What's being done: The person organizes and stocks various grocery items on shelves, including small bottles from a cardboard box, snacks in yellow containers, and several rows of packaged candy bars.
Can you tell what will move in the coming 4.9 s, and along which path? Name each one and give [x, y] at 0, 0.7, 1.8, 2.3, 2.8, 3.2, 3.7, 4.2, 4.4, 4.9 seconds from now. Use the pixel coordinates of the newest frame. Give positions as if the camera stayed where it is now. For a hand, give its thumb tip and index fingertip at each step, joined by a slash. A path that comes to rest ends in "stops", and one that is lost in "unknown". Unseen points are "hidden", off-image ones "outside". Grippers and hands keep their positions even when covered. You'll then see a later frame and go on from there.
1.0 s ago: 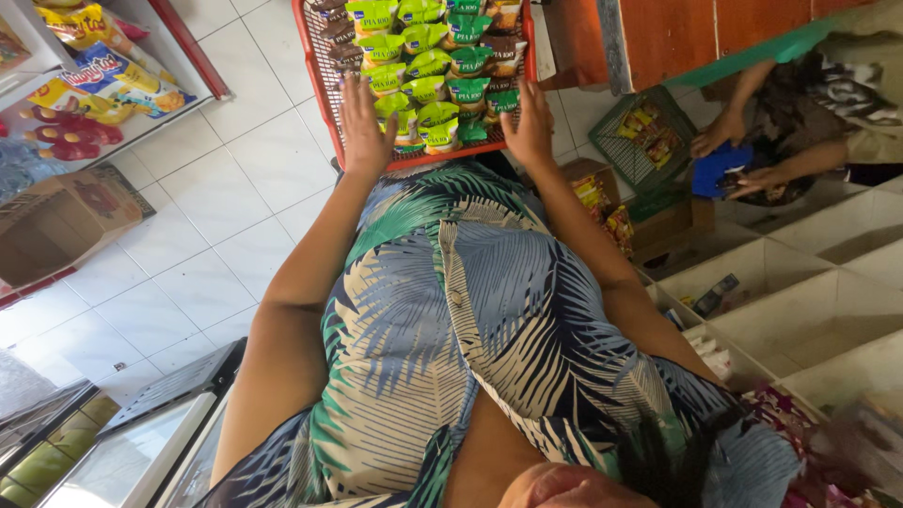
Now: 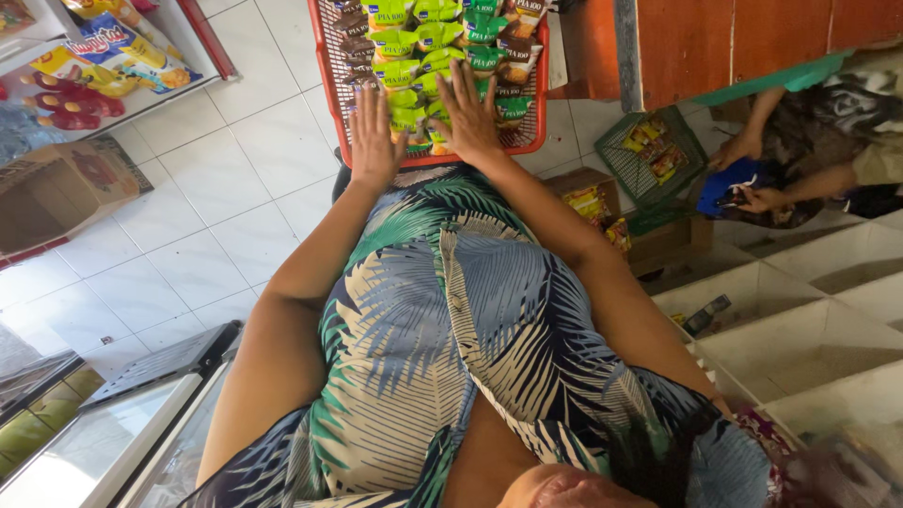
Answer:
red plastic basket of snack packets: [430, 69] [430, 72] [440, 55] [438, 49] [442, 55] [438, 50] [433, 52] [430, 49] [431, 51] [422, 51]
left hand: [407, 129]/[379, 88] [366, 139]/[332, 126] [379, 146]/[359, 135] [376, 145]/[357, 135] [377, 147]/[358, 136] [389, 144]/[361, 130] [382, 139]/[357, 130] [372, 135]/[334, 106] [393, 133]/[370, 96] [425, 104]/[402, 78]
right hand: [428, 121]/[441, 74] [521, 121]/[530, 114] [399, 119]/[383, 96] [353, 66]/[336, 33] [382, 37]/outside [370, 117]/[350, 84] [369, 122]/[374, 79] [391, 151]/[389, 113] [437, 154]/[431, 128] [436, 136]/[439, 95]

